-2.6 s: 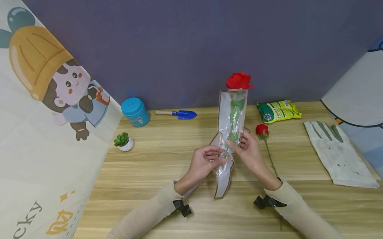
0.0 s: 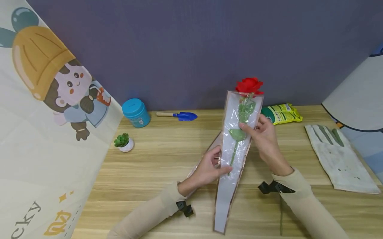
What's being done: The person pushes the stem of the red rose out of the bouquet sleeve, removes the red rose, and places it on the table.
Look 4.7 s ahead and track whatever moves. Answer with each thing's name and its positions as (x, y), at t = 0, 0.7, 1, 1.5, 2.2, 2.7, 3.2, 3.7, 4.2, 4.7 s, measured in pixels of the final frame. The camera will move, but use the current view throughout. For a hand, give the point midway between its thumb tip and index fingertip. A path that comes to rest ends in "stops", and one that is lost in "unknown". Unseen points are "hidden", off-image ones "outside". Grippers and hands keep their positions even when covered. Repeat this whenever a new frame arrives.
large red rose with leaves: (243, 119) (246, 119) (245, 119) (243, 121) (240, 118) (249, 115) (255, 113) (244, 119) (246, 122) (243, 123)
white bouquet sleeve: (233, 154) (234, 155) (233, 155) (233, 157) (231, 158) (234, 160) (233, 158) (226, 163) (229, 164) (225, 165)
left hand: (234, 162) (234, 161) (234, 161) (233, 161) (231, 159) (235, 164) (232, 155) (227, 152) (229, 155) (225, 157)
right hand: (246, 118) (247, 122) (246, 123) (243, 126) (238, 131) (246, 126) (250, 123) (239, 130) (243, 131) (264, 120)

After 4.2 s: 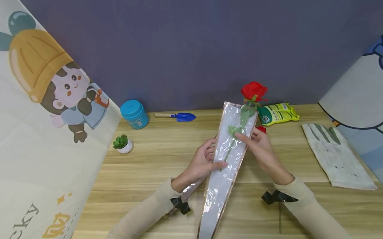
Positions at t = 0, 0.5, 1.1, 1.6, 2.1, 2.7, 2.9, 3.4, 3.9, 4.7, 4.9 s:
large red rose with leaves: (244, 121) (240, 123) (246, 131) (248, 135) (251, 132) (256, 125) (261, 121) (289, 102) (313, 97) (301, 133) (299, 140)
white bouquet sleeve: (227, 163) (223, 164) (223, 168) (224, 169) (225, 171) (221, 172) (219, 173) (214, 172) (205, 170) (177, 157) (175, 159)
left hand: (227, 155) (223, 156) (225, 162) (227, 165) (230, 167) (226, 170) (224, 171) (215, 168) (208, 163) (182, 145) (180, 146)
right hand: (240, 130) (261, 119) (262, 116) (261, 119) (264, 116) (270, 111) (277, 107) (311, 89) (336, 84) (312, 117) (306, 125)

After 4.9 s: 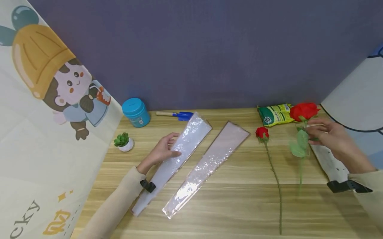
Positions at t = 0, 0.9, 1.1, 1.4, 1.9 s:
large red rose with leaves: (302, 141) (293, 162) stops
left hand: (182, 145) (179, 147) (178, 148) (175, 148) (168, 149)
right hand: (310, 127) (300, 149) (299, 150) (300, 150) (305, 148)

